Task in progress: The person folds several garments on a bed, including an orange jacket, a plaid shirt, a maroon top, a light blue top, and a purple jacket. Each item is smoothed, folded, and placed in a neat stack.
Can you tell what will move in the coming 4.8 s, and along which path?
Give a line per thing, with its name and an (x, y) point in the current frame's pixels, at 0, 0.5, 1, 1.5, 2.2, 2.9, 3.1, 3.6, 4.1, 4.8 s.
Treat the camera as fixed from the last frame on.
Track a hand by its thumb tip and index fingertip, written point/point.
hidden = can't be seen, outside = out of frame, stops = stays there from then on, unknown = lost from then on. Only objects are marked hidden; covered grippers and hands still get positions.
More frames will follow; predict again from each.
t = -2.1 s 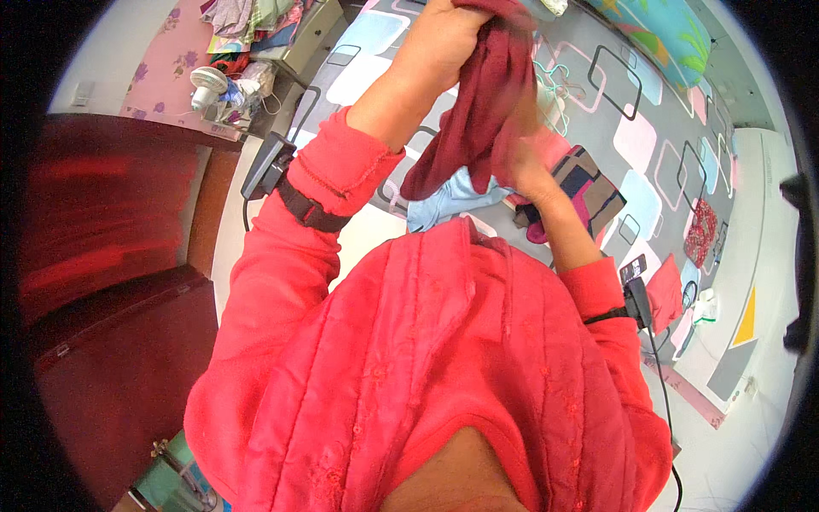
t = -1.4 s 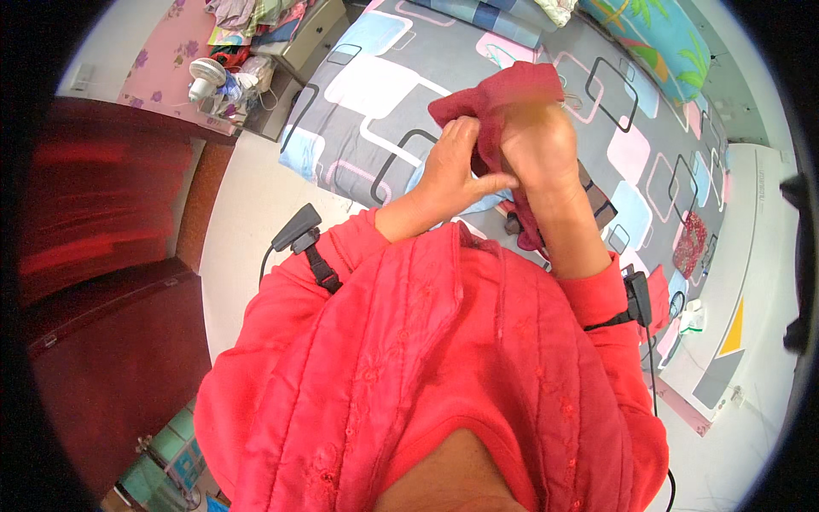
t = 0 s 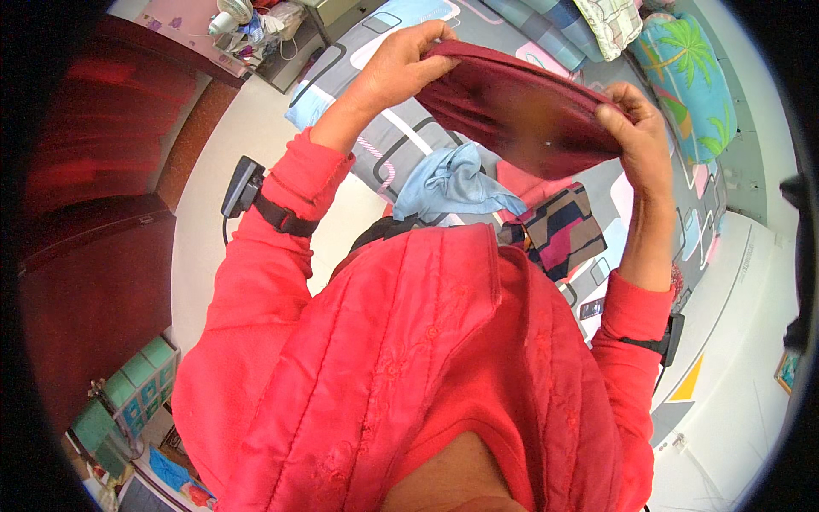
maroon tank top: (518, 109) (487, 84) (467, 67) (458, 55) (518, 9) (398, 100) (399, 80) (401, 95) (421, 29) (399, 85)
left hand: (449, 69)/(454, 61) outside outside outside outside (321, 133)/(323, 132) (318, 77)/(317, 80) (357, 125)/(347, 127) (307, 41)/(311, 38) (364, 100)/(357, 88)
right hand: (591, 111)/(593, 100) (572, 128)/(570, 114) (581, 131)/(578, 120) (611, 105)/(601, 93) (613, 36)/(604, 20) (494, 128)/(492, 127) (501, 77)/(501, 78) (454, 127)/(467, 129) (500, 31)/(496, 30) (447, 126)/(452, 126)

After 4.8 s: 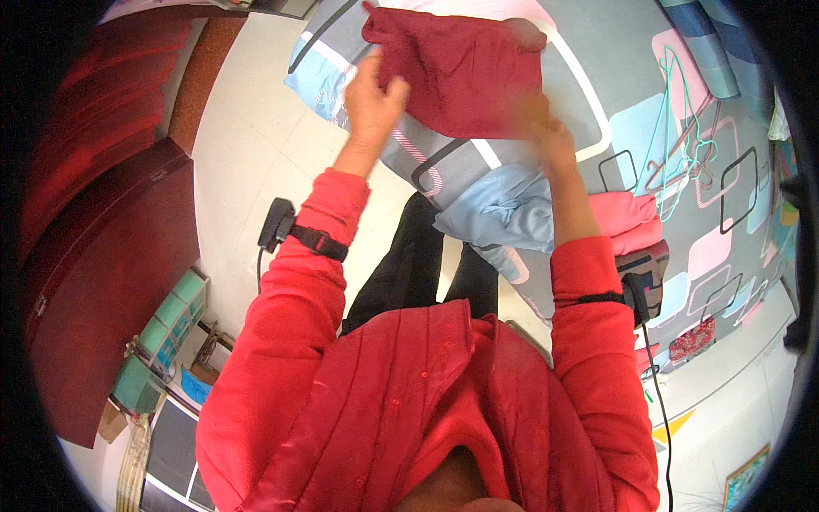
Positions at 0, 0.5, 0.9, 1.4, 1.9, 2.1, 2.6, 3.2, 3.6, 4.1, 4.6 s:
maroon tank top: (461, 73) (498, 80) (496, 87) (507, 105) stops
light blue top: (502, 207) (502, 207) (502, 207) (505, 207) (513, 267) (529, 300) (511, 421) (519, 460) (527, 458) (560, 480) outside
left hand: (399, 82)/(386, 59) (479, 150)/(481, 113) (464, 129)/(471, 98) (481, 204)/(481, 176) (458, 221)/(473, 202) (468, 245)/(492, 218) (494, 393)/(520, 325) (531, 447)/(550, 430) (549, 493)/(573, 475) outside outside
right hand: (530, 123)/(535, 118) (524, 127)/(532, 116) (524, 108)/(530, 99) (530, 211)/(545, 198) (557, 286)/(573, 258) (588, 312)/(608, 285) (531, 411)/(553, 398) (542, 446)/(575, 425) (518, 404)/(531, 390) (569, 403)/(582, 395) (542, 458)/(584, 462)

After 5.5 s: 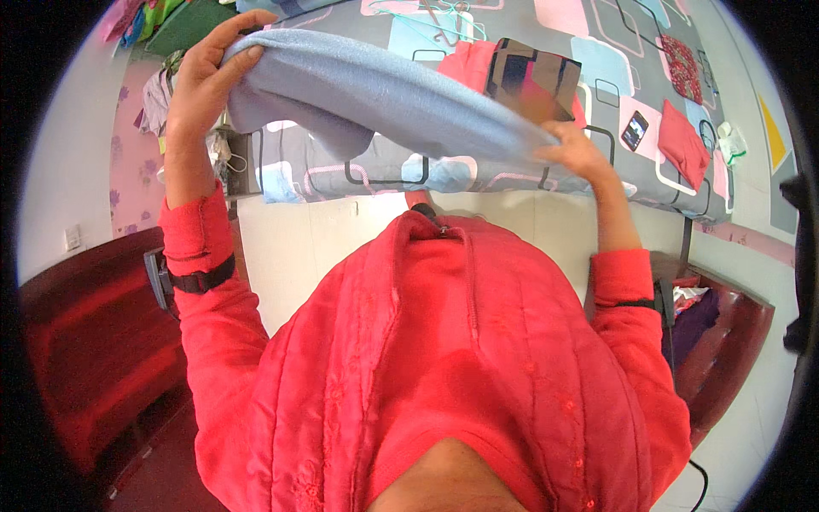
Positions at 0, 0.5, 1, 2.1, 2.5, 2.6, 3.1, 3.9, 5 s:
light blue top: (384, 96) (386, 91) (334, 94) (378, 134) (375, 134) (373, 132) (374, 130) (415, 118) (380, 114)
left hand: (258, 52)/(271, 25) (259, 81)/(255, 68) (241, 159)/(239, 145) (324, 173)/(317, 181) (330, 168)/(337, 177) (330, 164)/(334, 171) (315, 155)/(318, 159) (396, 144)/(379, 125) (321, 134)/(322, 132)
right hand: (537, 155)/(538, 136) (543, 48)/(544, 39) (494, 87)/(490, 74) (458, 125)/(472, 119) (447, 118)/(453, 119) (454, 112)/(459, 111) (460, 119)/(462, 113) (460, 130)/(462, 127) (451, 101)/(453, 93)

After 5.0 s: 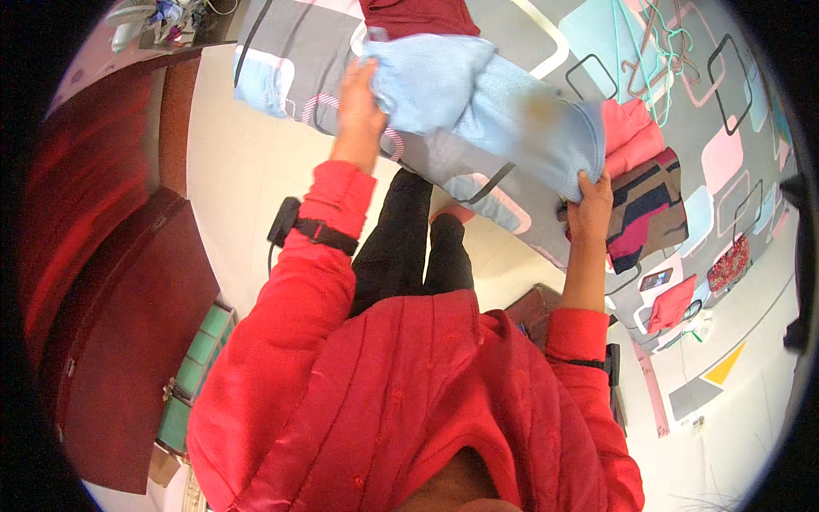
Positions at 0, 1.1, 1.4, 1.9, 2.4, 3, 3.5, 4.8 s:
maroon tank top: (417, 17) (417, 17) (417, 17) (417, 17) (417, 17) (417, 17) outside (713, 135)
light blue top: (486, 105) (489, 112) (489, 110) (434, 87) (440, 97) (506, 123) (502, 132) (502, 132)
left hand: (375, 62)/(377, 53) (461, 144)/(472, 114) (479, 128)/(486, 118) (380, 100)/(381, 96) (416, 99)/(415, 96) (390, 48)/(378, 50) outside (650, 126)/(617, 77)
right hand: (577, 172)/(585, 156) (556, 173)/(567, 154) (558, 171)/(570, 151) (418, 146)/(416, 108) (469, 112)/(486, 96) (531, 109)/(542, 91) (452, 47)/(456, 24) (740, 125)/(688, 31)

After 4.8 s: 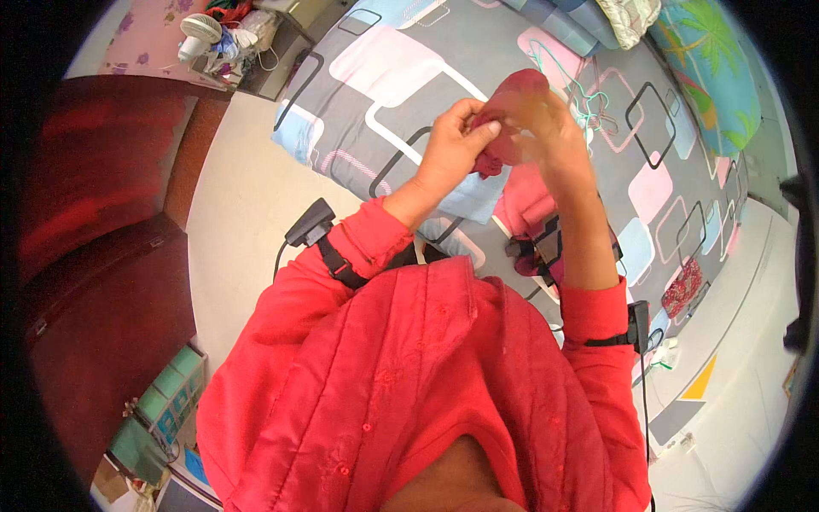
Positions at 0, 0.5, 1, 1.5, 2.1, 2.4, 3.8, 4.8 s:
maroon tank top: (509, 115) (499, 168) (520, 126) (430, 63) (404, 121) (418, 117) (476, 184) (471, 204)
light blue top: (476, 195) (476, 195) (476, 195) (476, 195) (476, 195) (476, 195) (476, 195) (448, 164)
left hand: (504, 130)/(495, 118) (499, 138)/(493, 138) (405, 43)/(413, 36) (326, 62)/(330, 57) (346, 143)/(331, 142) (387, 124)/(380, 107) (433, 199)/(431, 189) (457, 196)/(460, 178)
right hand: (524, 108)/(532, 87) (557, 167)/(547, 153) (654, 135)/(642, 120) (541, 70)/(531, 61) (470, 132)/(482, 123) (454, 122)/(454, 123) (489, 199)/(496, 188) (492, 217)/(506, 203)

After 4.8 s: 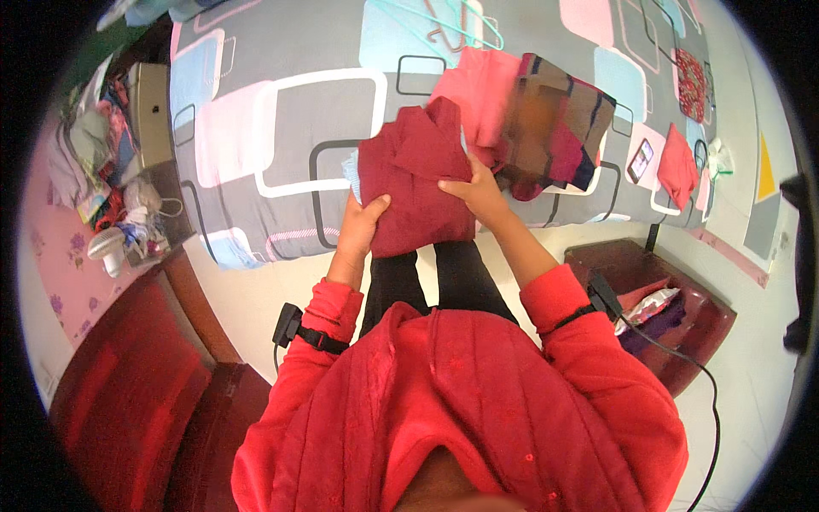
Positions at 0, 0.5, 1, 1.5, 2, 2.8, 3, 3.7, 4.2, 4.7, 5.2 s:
maroon tank top: (416, 182) (551, 142) (542, 135) (544, 138) (537, 144) (362, 220) (328, 266) (214, 330) (155, 303) (99, 248) (46, 181)
light blue top: (353, 173) (507, 102) (510, 116) (506, 121) (499, 128) (317, 273) (299, 316) (212, 360) (151, 331) (98, 282) (53, 208)
brown, navy and magenta patterned sweater: (553, 128) (553, 128) (553, 128) (557, 68) (552, 62) (218, 369) (223, 413) (162, 426) (98, 377) (48, 318) hidden
folded coral pink garment: (476, 97) (476, 97) (470, 102) (481, 98) (467, 108) (273, 293) (269, 344) (201, 377) (143, 349) (91, 299) (54, 229)
left hand: (386, 197)/(378, 173) (534, 154)/(526, 119) (464, 110)/(428, 100) (495, 112)/(476, 103) (491, 136)/(476, 117) (320, 303)/(286, 281) (307, 350)/(277, 331) (216, 384)/(207, 370) (151, 348)/(146, 337) (96, 297)/(94, 287) (50, 229)/(50, 223)
right hand: (440, 184)/(445, 154) (581, 171)/(595, 148) (596, 141)/(588, 145) (591, 134)/(576, 136) (586, 149)/(577, 139) (408, 186)/(395, 163) (349, 220)/(342, 203) (194, 319)/(202, 293) (127, 281)/(136, 264) (75, 220)/(85, 201) unknown

